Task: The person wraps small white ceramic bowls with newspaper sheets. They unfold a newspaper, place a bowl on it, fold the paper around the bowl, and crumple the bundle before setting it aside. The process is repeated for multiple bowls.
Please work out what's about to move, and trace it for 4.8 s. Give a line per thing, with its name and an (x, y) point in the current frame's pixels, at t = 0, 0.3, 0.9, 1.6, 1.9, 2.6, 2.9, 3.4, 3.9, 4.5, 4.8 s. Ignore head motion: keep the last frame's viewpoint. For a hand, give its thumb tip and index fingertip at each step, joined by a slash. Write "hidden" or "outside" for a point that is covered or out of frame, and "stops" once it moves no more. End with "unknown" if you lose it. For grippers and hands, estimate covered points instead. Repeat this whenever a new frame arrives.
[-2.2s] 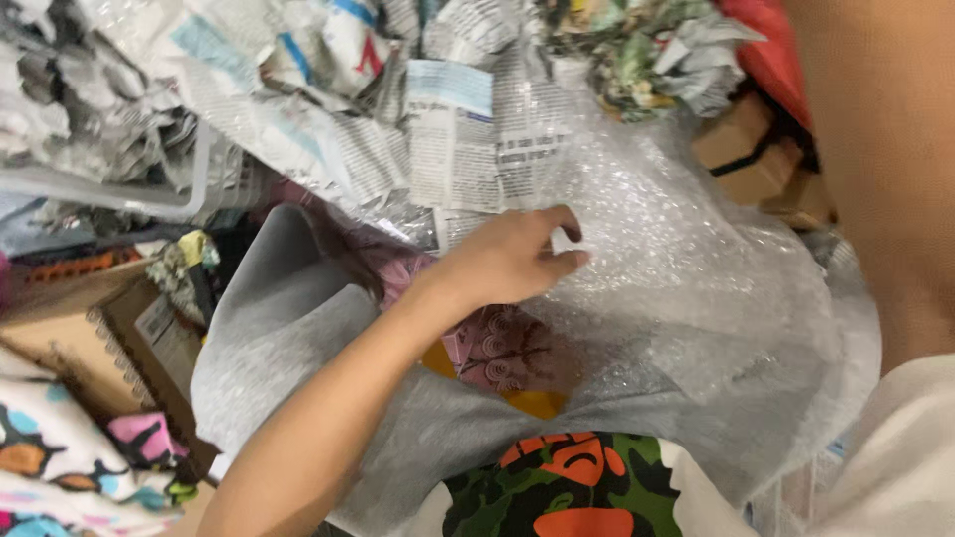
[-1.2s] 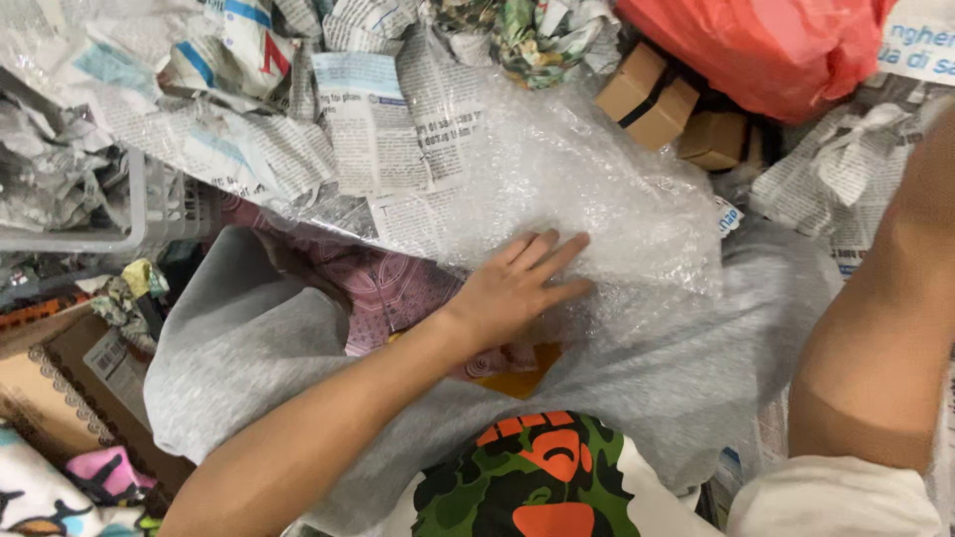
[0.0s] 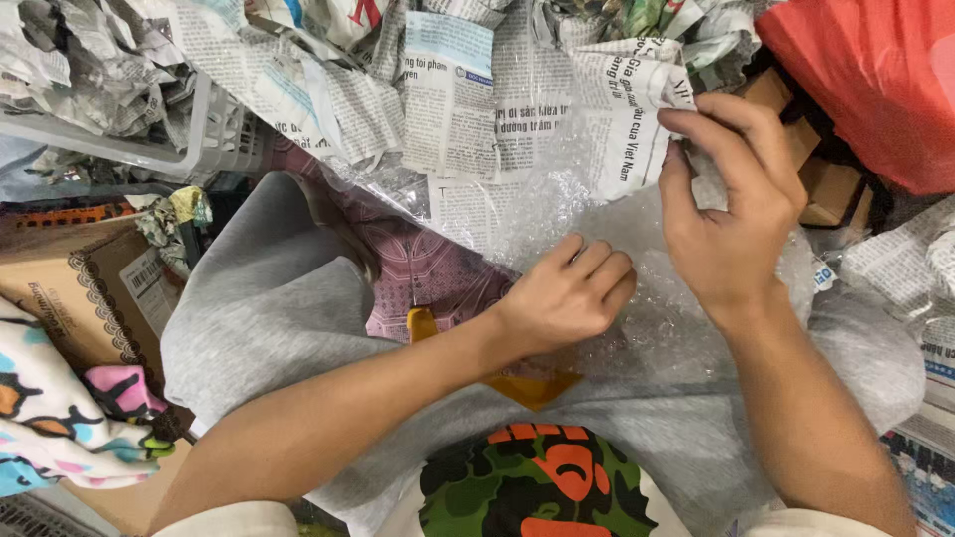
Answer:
newspaper sheet with blue headline: (634, 119) (631, 144) (608, 150) (572, 160) (582, 158) (589, 155) (606, 155) (551, 156) (543, 204) (555, 207) (556, 199)
left hand: (609, 298)/(620, 279) (605, 313)/(610, 304) (604, 324)/(618, 297) (641, 313)/(655, 290) (630, 316)/(660, 289) (564, 186)/(539, 123) (507, 127)/(497, 150) (409, 64)/(454, 79) (453, 144)/(422, 130) (521, 195)/(543, 173) (555, 217)/(555, 160)
right hand: (674, 151)/(670, 123) (644, 182)/(635, 148) (641, 159)/(649, 117) (602, 203)/(610, 137) (603, 211)/(617, 140) (639, 180)/(637, 159) (719, 122)/(710, 101) (677, 168)/(692, 142) (630, 224)/(635, 212) (586, 228)/(628, 168) (574, 216)/(611, 157)

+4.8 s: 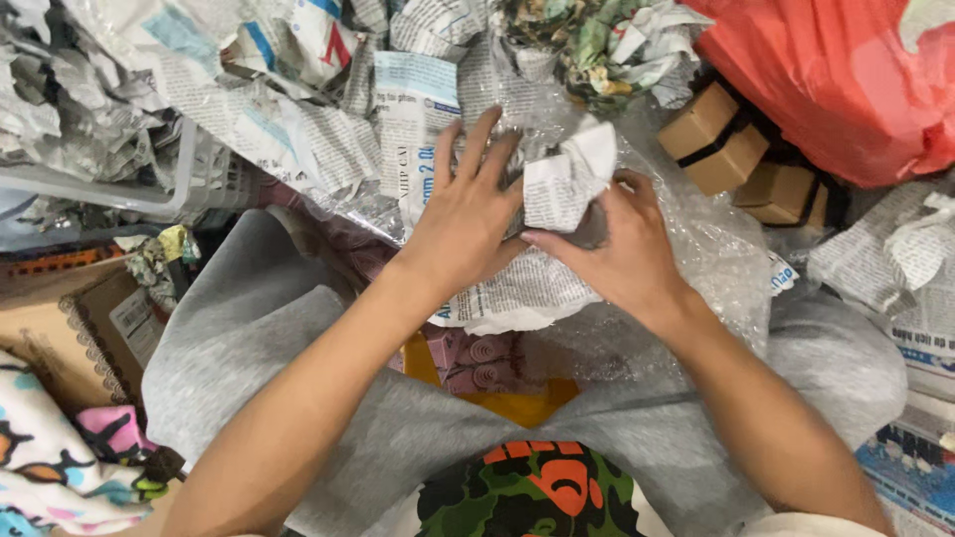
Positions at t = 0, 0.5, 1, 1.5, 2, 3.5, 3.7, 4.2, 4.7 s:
newspaper sheet with blue headline: (522, 224) (517, 202) (505, 162) (496, 167) (507, 158) (477, 101) stops
newspaper sheet with black headline: hidden hidden hidden hidden hidden (608, 242) (610, 244) (567, 288) (544, 240)
left hand: (523, 240)/(518, 187) (466, 180)/(473, 147) (567, 220)/(594, 169) (577, 250)/(597, 163) (566, 234)/(591, 198) (539, 233)/(545, 213) (527, 253)/(544, 218) (471, 259)/(489, 213) (434, 172)/(431, 121)
right hand: (541, 238)/(571, 181) (606, 207)/(643, 175) (648, 241)/(654, 211) (919, 237)/outside (952, 96)/outside (655, 158)/(668, 144) (676, 155)/(669, 137) (668, 194)/(659, 166) (619, 246)/(661, 176)

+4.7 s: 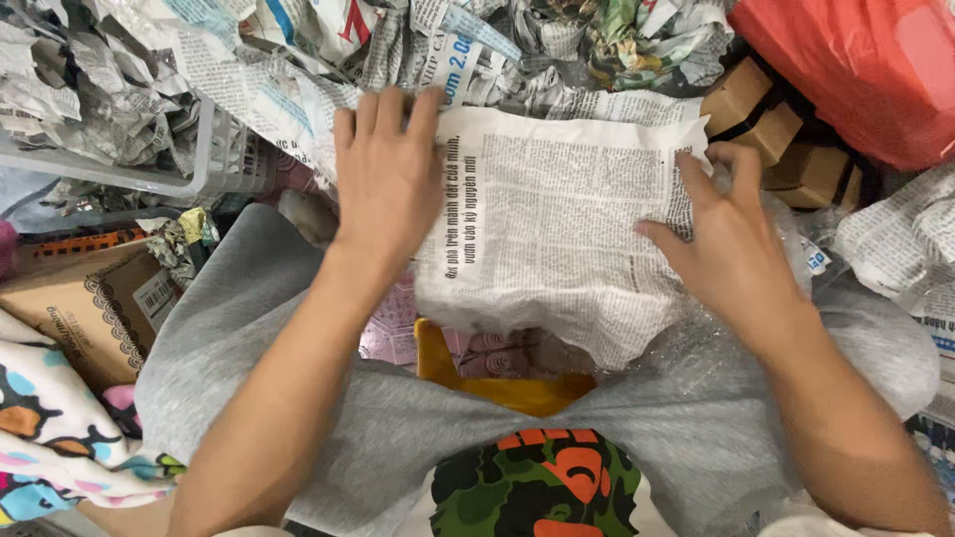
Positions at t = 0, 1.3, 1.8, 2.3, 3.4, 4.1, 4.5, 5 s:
newspaper sheet with blue headline: (500, 82) (500, 82) (500, 82) (500, 82) (499, 115) (540, 245) (513, 243) (505, 256)
newspaper sheet with black headline: (560, 224) (564, 226) (568, 228) (570, 225) (598, 214) (638, 213) (606, 246) (625, 249)
small pale blue-white ceramic bowl: hidden hidden hidden outside (540, 226) (545, 230) (547, 232) (537, 235)
left hand: (447, 154)/(444, 99) (556, 259)/(550, 154) (552, 258)/(550, 160) (548, 258)/(544, 163) (462, 157)/(441, 148) (529, 221)/(526, 140) (527, 223)/(542, 153) (512, 209)/(533, 168)

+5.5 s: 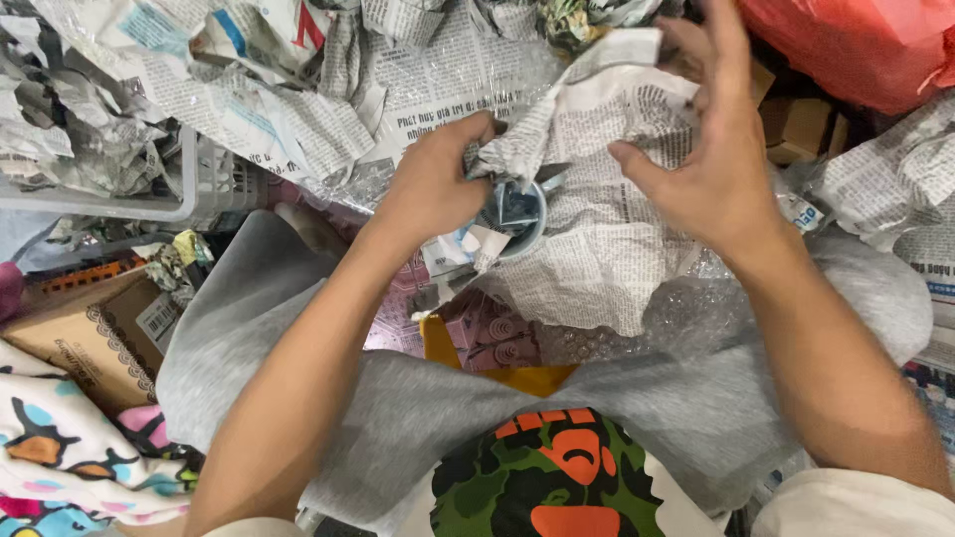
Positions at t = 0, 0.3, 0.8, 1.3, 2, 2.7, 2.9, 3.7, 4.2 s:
newspaper sheet with blue headline: (460, 251) (473, 255) (473, 248) (471, 242) (482, 235) (487, 267) (495, 269) (549, 211) (521, 214)
newspaper sheet with black headline: (597, 201) (596, 199) (532, 219) (539, 230) (528, 208) (518, 163) (516, 170) (516, 156) (534, 163)
left hand: (476, 186)/(488, 147) (475, 180)/(484, 135) (479, 193)/(497, 125) (506, 172)/(507, 126) (472, 177)/(532, 124) (497, 182)/(515, 162) (485, 193)/(522, 147) (488, 182)/(497, 119) (532, 260)/(509, 142)
right hand: (609, 148)/outside (607, 156)/(613, 90) (512, 225)/(509, 205) (543, 214)/(534, 170) (557, 219)/(563, 173) (497, 268)/(493, 207) (494, 264)/(497, 211) (513, 216)/(522, 194) (519, 224)/(557, 152)

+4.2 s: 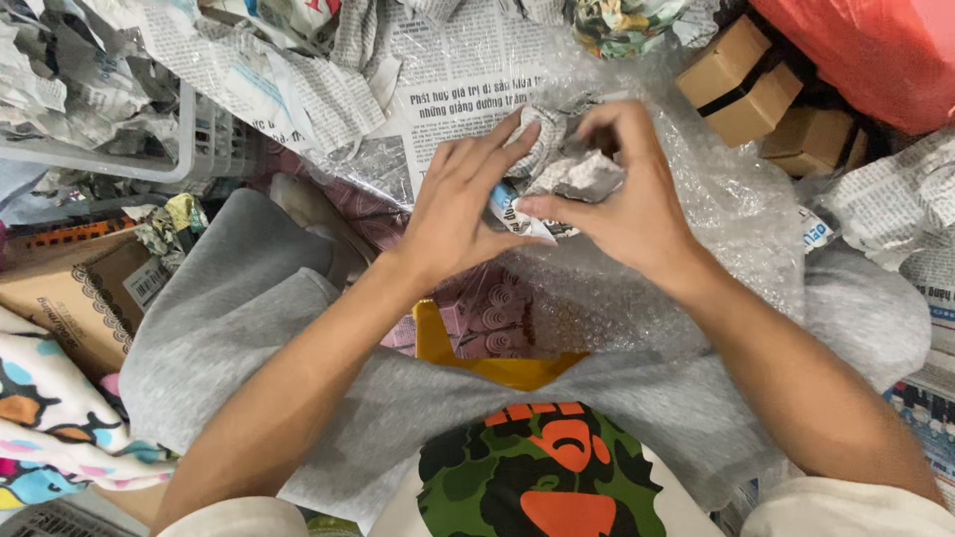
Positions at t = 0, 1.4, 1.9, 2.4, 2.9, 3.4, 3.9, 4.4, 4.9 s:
newspaper sheet with blue headline: (537, 201) (537, 167) (548, 176) (529, 167) (534, 165) (545, 159) (550, 172) (561, 169) (558, 158)
newspaper sheet with black headline: (555, 149) (550, 135) (548, 165) (529, 162) (535, 160) (545, 150) (550, 162) (561, 164) (562, 152)
left hand: (543, 251)/(532, 125) (558, 221)/(515, 108) (471, 121)/(508, 123) (487, 94)/(493, 126) (446, 84)/(497, 122) (444, 81)/(515, 98) (466, 121)/(518, 153) (505, 100)/(537, 137) (528, 104)/(541, 142)
right hand: (533, 212)/(579, 139) (533, 233)/(551, 150) (598, 103)/(580, 137) (581, 88)/(546, 96) (578, 102)/(570, 95) (594, 85)/(586, 73) (589, 99)/(574, 87) (617, 77)/(578, 112) (617, 65)/(567, 95)

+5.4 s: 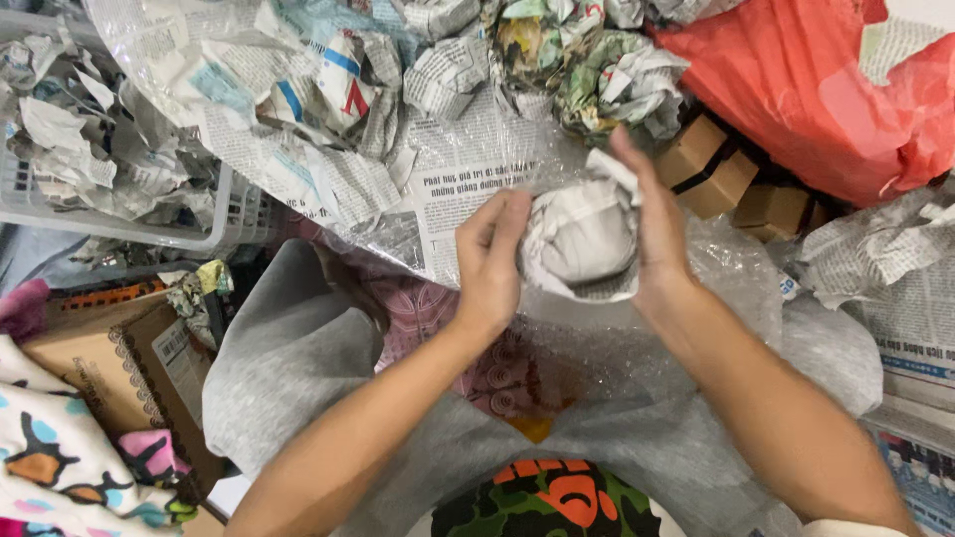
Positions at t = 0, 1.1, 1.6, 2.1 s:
newspaper sheet with blue headline: (582, 239) (530, 247) (523, 215) hidden
newspaper sheet with black headline: (582, 234) (539, 237) (530, 209) hidden
left hand: (518, 196)/(545, 206) (527, 227)/(561, 191) (507, 198)/(529, 154) (433, 101)/(495, 109)
right hand: (617, 151)/(590, 178) (509, 297)/(560, 274) (532, 292)/(534, 236) unknown

